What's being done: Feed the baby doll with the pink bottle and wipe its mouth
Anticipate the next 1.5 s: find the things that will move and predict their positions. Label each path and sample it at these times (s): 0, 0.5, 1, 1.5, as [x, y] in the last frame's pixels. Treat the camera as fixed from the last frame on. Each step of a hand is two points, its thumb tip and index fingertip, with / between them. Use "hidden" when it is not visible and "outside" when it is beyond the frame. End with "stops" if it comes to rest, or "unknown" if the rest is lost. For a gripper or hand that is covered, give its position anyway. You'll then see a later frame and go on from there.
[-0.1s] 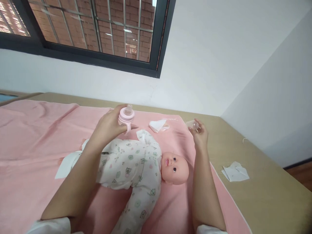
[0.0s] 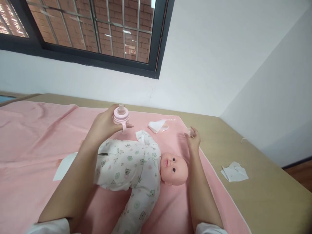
pink baby bottle: [121, 117] [120, 119] [120, 127] [119, 126]
clear bottle cap: [189, 133] [183, 140] stops
left hand: [129, 124]/[124, 110] [124, 125]/[121, 116] [120, 130]/[118, 121] [121, 129]/[115, 117]
right hand: [185, 132]/[190, 125] [182, 135]/[187, 134] stops

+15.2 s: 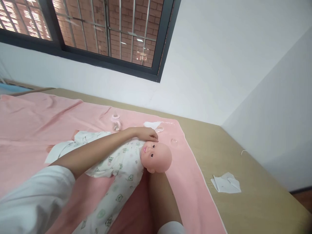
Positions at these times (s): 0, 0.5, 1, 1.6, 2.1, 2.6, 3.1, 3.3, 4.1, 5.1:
white tissue: [152, 125] [152, 125] [152, 125] [154, 132] [155, 136] [149, 137] [150, 141] [151, 137] [145, 147] [144, 150]
left hand: [157, 141]/[154, 144] [159, 144]/[157, 150] [159, 147]/[156, 151] [148, 138]/[152, 139] [151, 136]/[154, 122] [149, 141]/[148, 134] [148, 142]/[142, 142] [147, 141]/[146, 139] [143, 143]/[145, 147] [135, 147]/[145, 153]

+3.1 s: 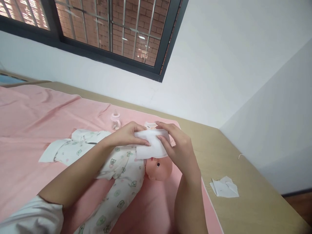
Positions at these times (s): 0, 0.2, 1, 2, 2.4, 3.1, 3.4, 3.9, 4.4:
white tissue: [152, 143] [153, 139] [146, 149] [144, 152] [144, 154] [145, 159] [149, 152] [150, 149] [150, 152]
left hand: [151, 145]/[145, 144] [151, 144]/[150, 142] [144, 145]/[146, 149] [136, 148]/[146, 155] [137, 151]/[146, 159] [140, 156]/[148, 166] [141, 148]/[153, 156] [143, 147]/[154, 154] [142, 148]/[155, 158]
right hand: [162, 134]/[153, 123] [163, 132]/[159, 119] [158, 135]/[158, 129] [160, 140]/[158, 139] stops

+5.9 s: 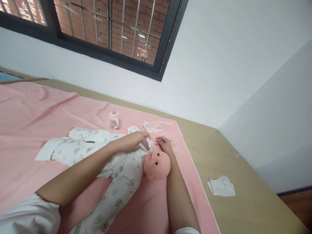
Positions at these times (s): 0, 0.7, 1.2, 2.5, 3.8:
white tissue: [146, 147] [145, 151] [147, 153] [147, 155] [158, 136]
left hand: [134, 145]/[150, 153] [136, 148]/[148, 159] [138, 149]/[150, 161] [140, 151]/[150, 162] [112, 114]/[105, 105]
right hand: [158, 140]/[156, 138] [158, 139]/[156, 139] [158, 140]/[156, 139] [158, 140]/[156, 139] [162, 131]/[164, 120]

